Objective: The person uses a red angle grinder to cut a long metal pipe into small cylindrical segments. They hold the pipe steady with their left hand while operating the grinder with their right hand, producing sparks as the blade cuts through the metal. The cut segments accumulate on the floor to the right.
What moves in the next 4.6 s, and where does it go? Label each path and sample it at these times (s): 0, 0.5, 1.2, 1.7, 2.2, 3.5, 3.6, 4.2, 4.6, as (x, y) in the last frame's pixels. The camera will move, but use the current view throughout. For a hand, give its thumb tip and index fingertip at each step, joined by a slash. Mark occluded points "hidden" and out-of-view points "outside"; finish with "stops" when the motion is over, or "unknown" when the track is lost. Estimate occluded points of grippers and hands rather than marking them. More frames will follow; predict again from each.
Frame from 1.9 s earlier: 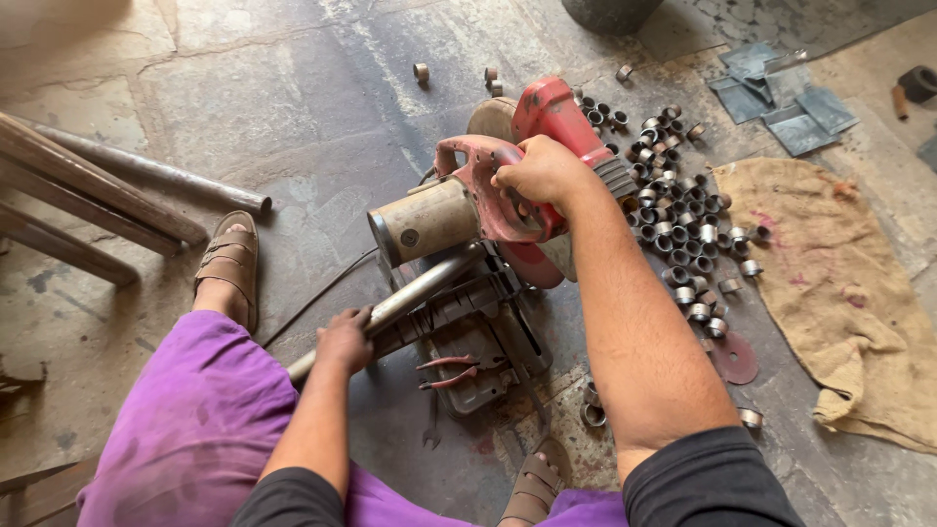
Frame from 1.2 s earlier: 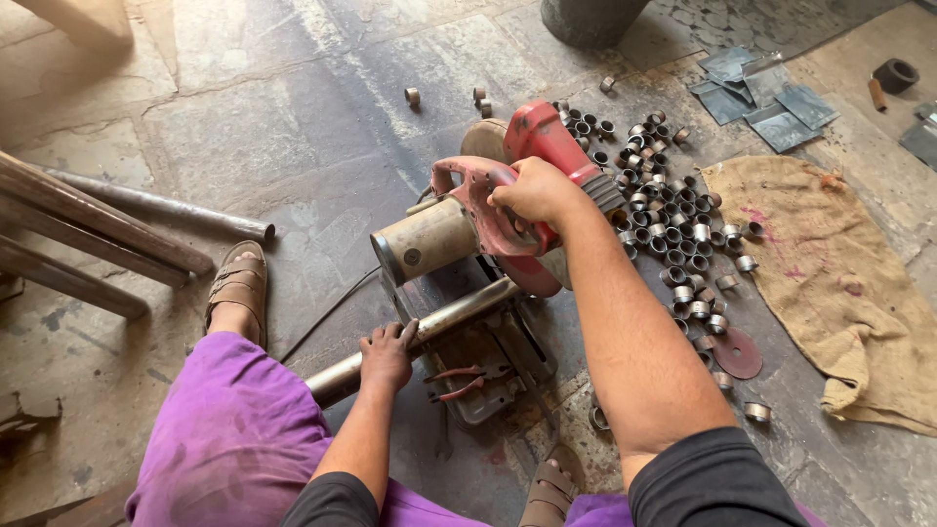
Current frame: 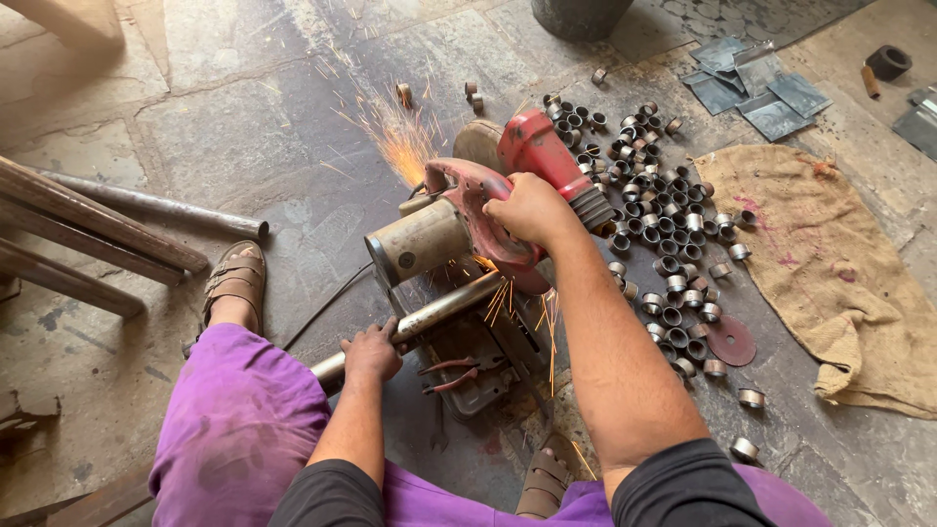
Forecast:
red cut-off saw: (482, 222) (481, 224) (480, 225) (481, 227) (481, 230) (486, 235) stops
right hand: (490, 211)/(496, 210) (492, 212)/(495, 211) (490, 214)/(496, 205) (492, 216)/(500, 202) (493, 219)/(506, 206) (500, 236)/(511, 219) (500, 237)/(512, 220) (502, 246)/(514, 226) (505, 252)/(519, 227)

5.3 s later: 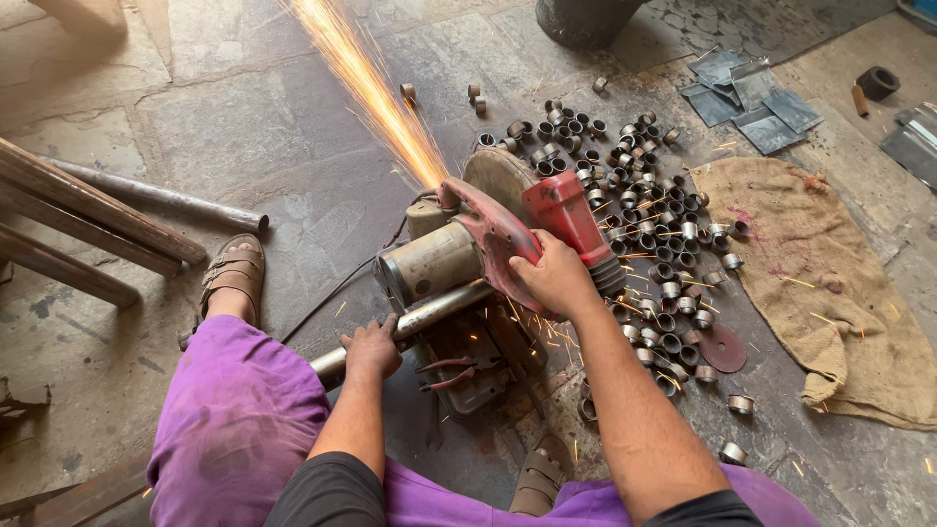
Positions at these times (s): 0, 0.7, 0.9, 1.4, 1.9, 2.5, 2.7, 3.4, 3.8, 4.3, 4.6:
red cut-off saw: (493, 244) (495, 247) (495, 248) (494, 247) (493, 250) (500, 259) (496, 239) (484, 207) (485, 207) (485, 214) (487, 218)
right hand: (513, 261)/(522, 238) (513, 268)/(523, 246) (515, 270)/(526, 246) (518, 272)/(531, 250) (516, 273)/(528, 247) (521, 288)/(535, 258) (512, 249)/(517, 233) (489, 189)/(496, 184) (489, 191)/(496, 190) (498, 199)/(503, 200) (500, 204)/(504, 207)

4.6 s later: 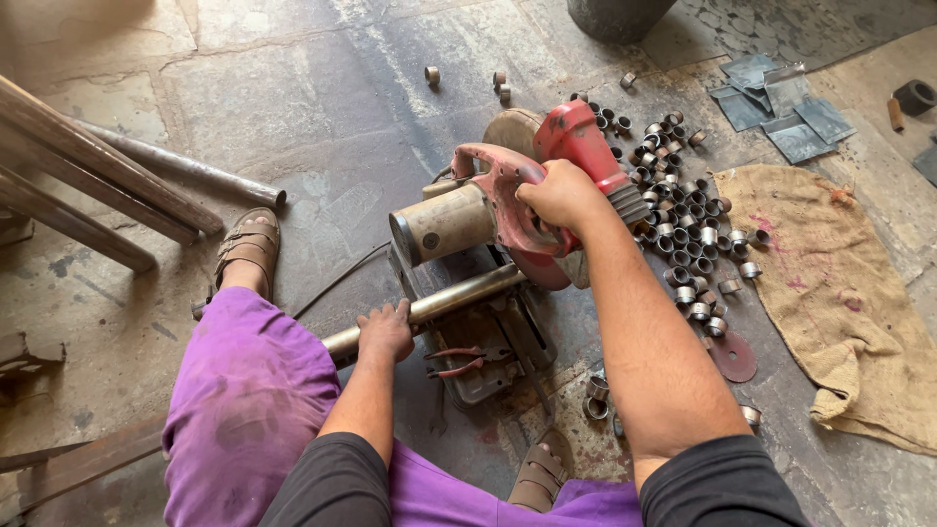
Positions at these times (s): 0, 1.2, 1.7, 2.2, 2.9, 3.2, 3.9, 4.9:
red cut-off saw: (509, 208) (509, 211) (511, 212) (510, 212) (513, 214) (512, 216) (513, 222) (514, 231)
right hand: (525, 195)/(528, 199) (523, 202)/(531, 197) (525, 207)/(534, 201) (525, 208)/(535, 204) (528, 212)/(540, 207) (528, 215)/(540, 209) (530, 226)/(545, 212) (536, 251)/(547, 225)

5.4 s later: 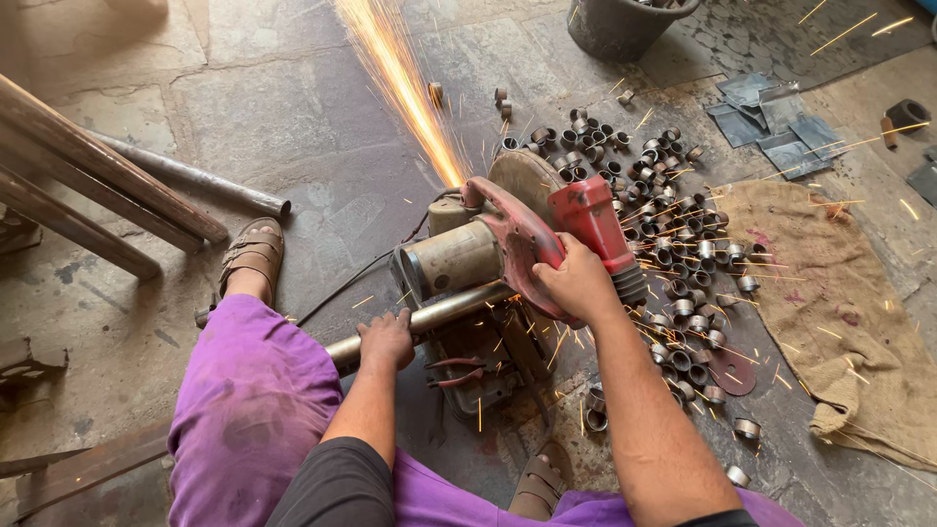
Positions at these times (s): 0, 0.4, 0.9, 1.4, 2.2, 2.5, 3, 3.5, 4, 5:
red cut-off saw: (514, 244) (513, 247) (512, 249) (513, 251) (514, 255) (519, 257) (502, 200) (504, 198) (503, 199) (498, 203)
long shiny metal pipe: (423, 319) (423, 319) (421, 319) (421, 318) (421, 322) (421, 323) (417, 321) (432, 362) (411, 322) (407, 319)
left hand: (402, 339)/(404, 314) (406, 340)/(404, 315) (399, 342)/(402, 312) (412, 342)/(401, 306) (413, 347)/(401, 308) (413, 347)/(402, 307) (387, 349)/(385, 319) (417, 375)/(434, 349) (410, 341)/(411, 307) (400, 333)/(389, 313)
right hand: (537, 268)/(546, 244) (537, 273)/(548, 249) (536, 276)/(549, 251) (539, 280)/(551, 256) (541, 287)/(554, 262) (544, 291)/(556, 261) (512, 178)/(518, 172) (513, 178)/(520, 171) (515, 181)/(518, 175) (518, 186)/(520, 187)

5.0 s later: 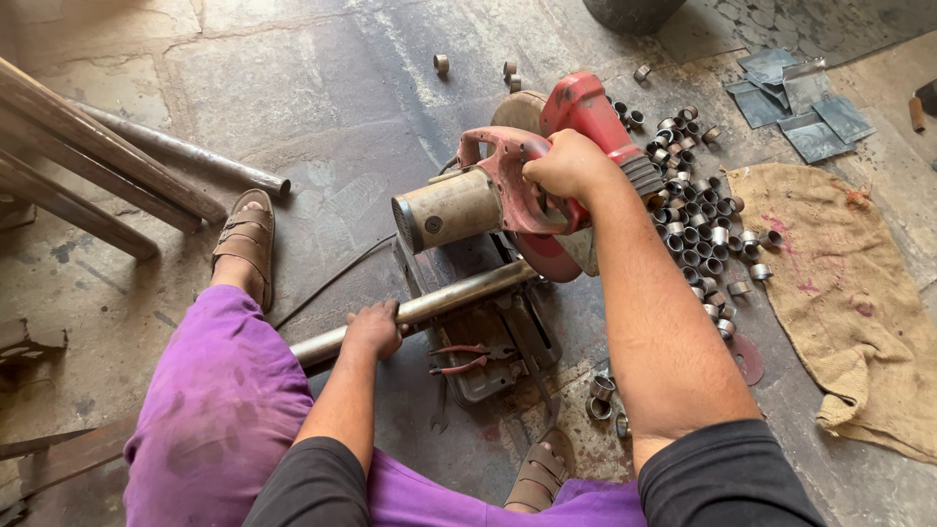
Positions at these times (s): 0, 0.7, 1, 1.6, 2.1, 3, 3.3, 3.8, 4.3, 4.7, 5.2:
red cut-off saw: (511, 193) (515, 206) (515, 206) (516, 206) (516, 208) (517, 209) (517, 210) (518, 211) (519, 214) (519, 219) (519, 225)
right hand: (533, 176)/(535, 177) (538, 202)/(541, 193) (535, 201)/(540, 190) (536, 202)/(541, 191) (536, 204)/(542, 193) (536, 208)/(543, 198) (538, 211)/(545, 199) (538, 215)/(547, 203) (541, 222)/(548, 208) (542, 231)/(553, 209) (541, 240)/(553, 215)

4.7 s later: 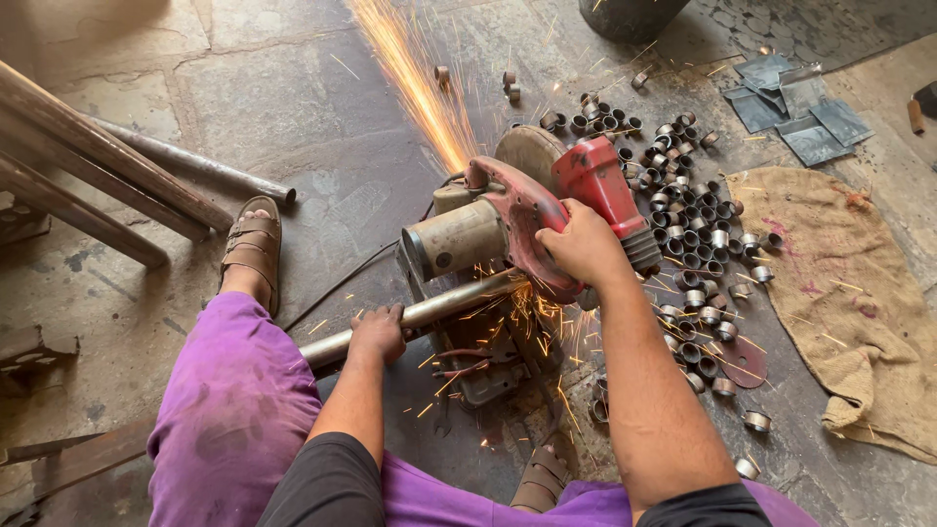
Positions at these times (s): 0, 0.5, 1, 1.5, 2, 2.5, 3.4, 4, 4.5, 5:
red cut-off saw: (520, 224) (519, 230) (521, 234) (524, 241) (522, 243) (522, 246) (522, 248) (531, 252) (513, 190) (511, 186)
left hand: (407, 331)/(399, 307) (407, 334)/(398, 309) (405, 335)/(400, 309) (410, 336)/(399, 310) (407, 338)/(399, 311) (408, 338)/(399, 311) (413, 342)/(400, 312) (411, 341)/(403, 308) (382, 338)/(389, 310) (398, 344)/(422, 318)
right hand: (542, 236)/(554, 214) (542, 245)/(553, 220) (545, 255)/(556, 231) (546, 263)/(558, 238) (548, 269)/(561, 246) (549, 271)/(561, 249) (550, 276)/(562, 252) (552, 286)/(564, 258) (521, 163)/(529, 157) (522, 162)/(530, 158)

